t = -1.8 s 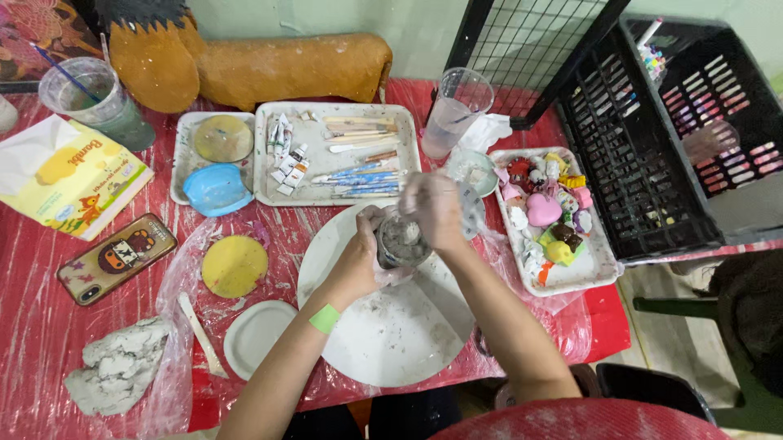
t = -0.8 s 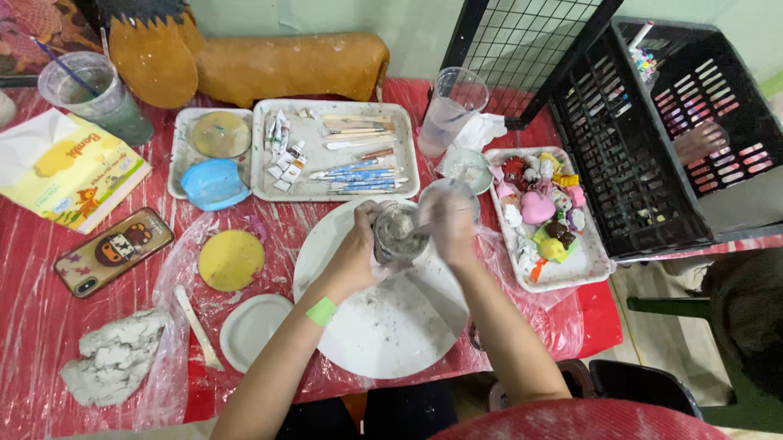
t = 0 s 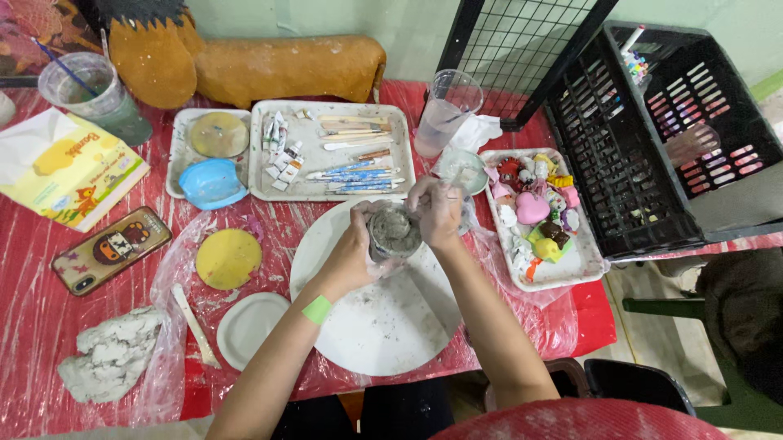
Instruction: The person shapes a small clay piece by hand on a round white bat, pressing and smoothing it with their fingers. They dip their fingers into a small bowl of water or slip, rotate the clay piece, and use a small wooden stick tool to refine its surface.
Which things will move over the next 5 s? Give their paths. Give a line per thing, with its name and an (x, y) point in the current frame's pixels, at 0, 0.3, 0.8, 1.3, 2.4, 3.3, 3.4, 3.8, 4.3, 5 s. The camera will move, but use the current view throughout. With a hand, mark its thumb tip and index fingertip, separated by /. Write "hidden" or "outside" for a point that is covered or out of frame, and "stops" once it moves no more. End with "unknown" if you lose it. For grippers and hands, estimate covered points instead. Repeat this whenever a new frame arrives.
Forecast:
small plastic cup of clay scraps: (394, 233) (392, 231) (395, 233) (388, 237) (392, 234) (398, 232) (397, 233) (399, 230) (270, 224) (278, 233)
wooden-handled wire loop tool: (414, 216) (406, 214) (426, 206) hidden (412, 211) (429, 207) (432, 208) (443, 211) (447, 254) (426, 244)
left hand: (403, 263)/(364, 200) (404, 262)/(368, 200) (405, 264)/(373, 205) (404, 267)/(370, 206) (405, 267)/(371, 206) (404, 271)/(371, 208) (405, 268)/(371, 206) (411, 260)/(374, 196) (301, 244)/(239, 193) (293, 274)/(253, 225)
right hand: (445, 181)/(416, 205) (428, 173)/(404, 203) (467, 162)/(438, 188) (401, 180)/(388, 211) (439, 181)/(414, 205) (463, 173)/(440, 198) (459, 173)/(436, 197) (495, 186)/(462, 203) (431, 222)/(434, 209) (401, 285)/(396, 271)

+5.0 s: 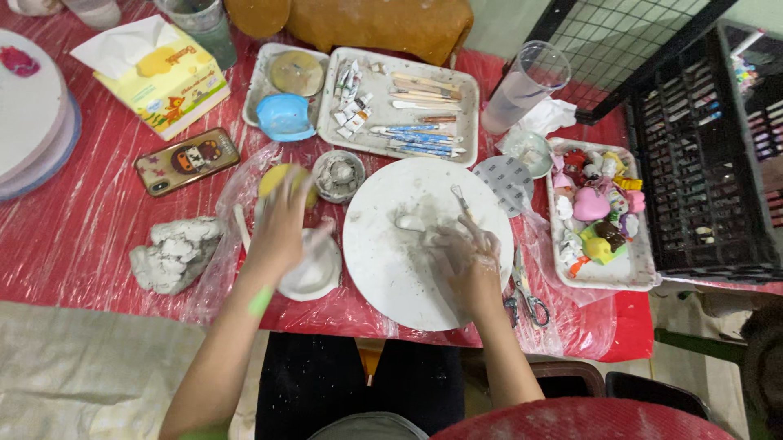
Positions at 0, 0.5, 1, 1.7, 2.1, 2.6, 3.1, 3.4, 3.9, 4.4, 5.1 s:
wooden-handled wire loop tool: (470, 220) (470, 220) (481, 224) (483, 219) (463, 227) (443, 283) (445, 238) (427, 247) (432, 253) (450, 289) (449, 290)
round shallow clay dish: (307, 266) (300, 257) (388, 245) (404, 255) (404, 256) (404, 254) (412, 250) stops
small oblong clay piece: (410, 222) (405, 217) (411, 178) stops
left hand: (337, 224)/(310, 168) (319, 290)/(303, 211) (398, 281)/(367, 203) (395, 304)/(382, 230) (403, 307)/(396, 226) (405, 305)/(386, 213) (423, 306)/(387, 209) (416, 300)/(385, 208) (416, 299)/(386, 213) stops
right hand: (438, 256)/(437, 241) (408, 237)/(407, 205) (448, 199)/(455, 179) (484, 229)/(476, 214) (462, 227)/(463, 219) (429, 296)/(424, 270) (455, 250)/(456, 239) (442, 257)/(413, 232) (445, 278)/(423, 245) (459, 291)/(429, 256) (463, 298)/(437, 263)

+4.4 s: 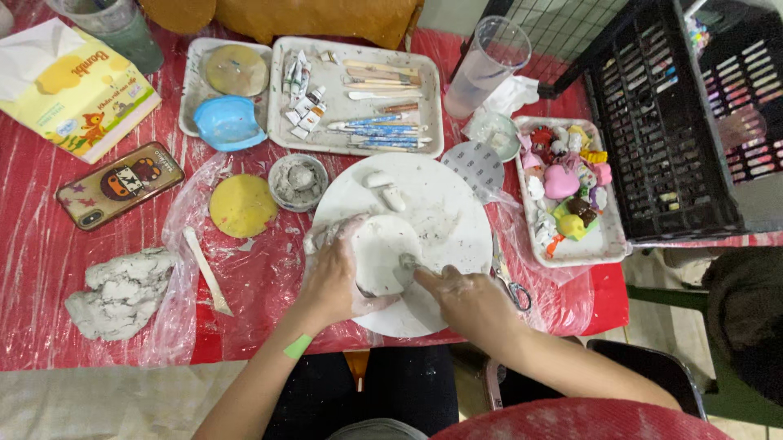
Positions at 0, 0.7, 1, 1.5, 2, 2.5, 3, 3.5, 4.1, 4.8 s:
wooden-handled wire loop tool: (431, 280) (430, 281) (420, 263) (450, 276) (430, 264) (439, 287) (425, 258) (436, 281) (437, 284) (425, 254)
round shallow clay dish: (385, 254) (386, 255) (386, 256) (406, 260) (400, 261) (404, 258) stops
left hand: (395, 300)/(356, 215) (395, 301)/(357, 217) (394, 303)/(362, 218) (411, 307)/(381, 219) (409, 307)/(374, 231) (408, 302)/(377, 225) stops
right hand: (440, 283)/(406, 251) (444, 289)/(414, 258) (435, 277)/(408, 244) (467, 295)/(442, 261) (451, 291)/(424, 253) (447, 287)/(422, 258) (436, 289)/(422, 249) (445, 285)/(417, 253) (445, 286)/(418, 252) (439, 280)/(422, 245)

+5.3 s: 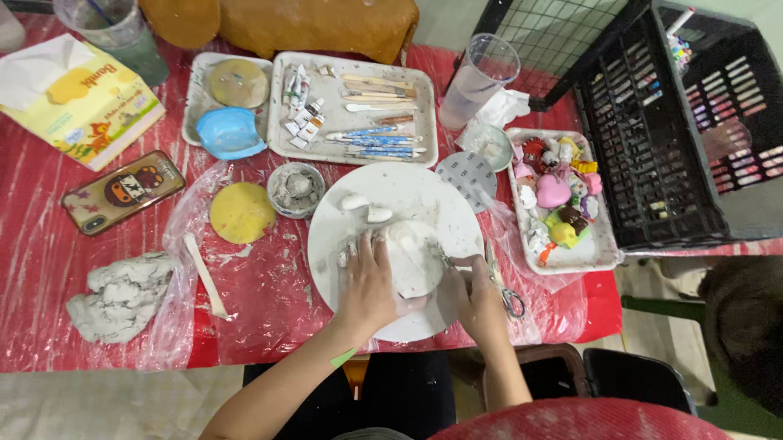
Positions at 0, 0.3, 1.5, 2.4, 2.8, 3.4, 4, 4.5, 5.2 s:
wooden-handled wire loop tool: (455, 265) (457, 267) (458, 265) (445, 295) (432, 303) (418, 287) (419, 279) (414, 270) (435, 292)
round shallow clay dish: (409, 259) (368, 275) (278, 193) (384, 280) (393, 277) (396, 277) (397, 272) stops
left hand: (428, 300)/(379, 232) (360, 326)/(347, 231) (267, 227)/(265, 145) (386, 328)/(374, 240) (411, 324)/(375, 237) (409, 315)/(372, 235) (406, 317)/(367, 241) (397, 318)/(367, 239) (404, 313)/(367, 237)
right hand: (454, 272)/(460, 263) (451, 274)/(460, 270) (457, 273)/(463, 267) (446, 306)/(449, 296) (440, 312)/(426, 293) (433, 314)/(414, 284) (435, 305)/(414, 274) (430, 299)/(411, 268) (436, 298)/(418, 267)

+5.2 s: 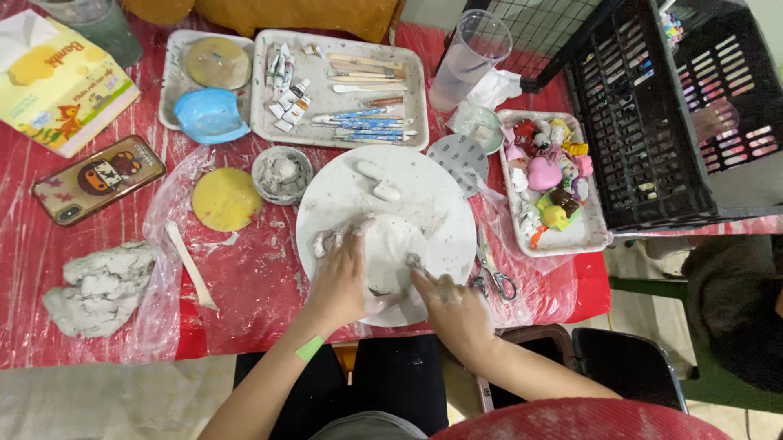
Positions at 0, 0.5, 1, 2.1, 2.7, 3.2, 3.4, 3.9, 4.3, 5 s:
wooden-handled wire loop tool: (427, 277) (426, 286) (442, 259) (441, 253) (440, 255) (443, 270) (442, 280) (417, 265) (419, 277) (416, 289)
round shallow clay dish: (393, 255) (393, 255) (396, 252) (247, 183) (249, 179) (383, 265) (394, 260) stops
left hand: (396, 299)/(358, 223) (398, 300)/(362, 217) (419, 294)/(359, 216) (241, 228)/(234, 129) (241, 226)/(243, 123) (397, 309)/(367, 223) (406, 308)/(371, 219) (409, 301)/(373, 216) stops
right hand: (428, 283)/(410, 253) (433, 291)/(408, 257) (443, 270)/(440, 257) (439, 261)/(437, 252) (436, 263)/(436, 255) (440, 277)/(438, 268) (454, 298)/(444, 282) (426, 288)/(411, 255) (424, 292)/(407, 261) (413, 291)/(396, 262)

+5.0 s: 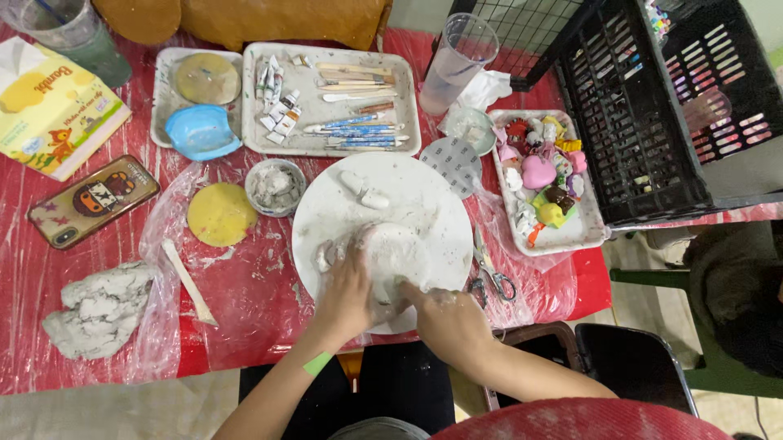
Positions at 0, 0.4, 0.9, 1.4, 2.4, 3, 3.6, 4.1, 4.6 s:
wooden-handled wire loop tool: (416, 293) (409, 272) (425, 286) (415, 273) (421, 281) (420, 284) (438, 247) stops
left hand: (405, 306)/(367, 227) (403, 306)/(365, 229) (407, 304)/(365, 225) (404, 304)/(368, 226) (411, 302)/(372, 228) (408, 300)/(370, 225) (415, 301)/(378, 234) (403, 306)/(381, 264) (397, 312)/(369, 236)
right hand: (413, 295)/(395, 267) (412, 298)/(395, 264) (420, 293)/(403, 260) (413, 291)/(396, 260) (415, 286)/(392, 256) (416, 290)/(397, 260) (435, 257)/(433, 246) (426, 264)/(427, 238) (419, 256)/(426, 241)

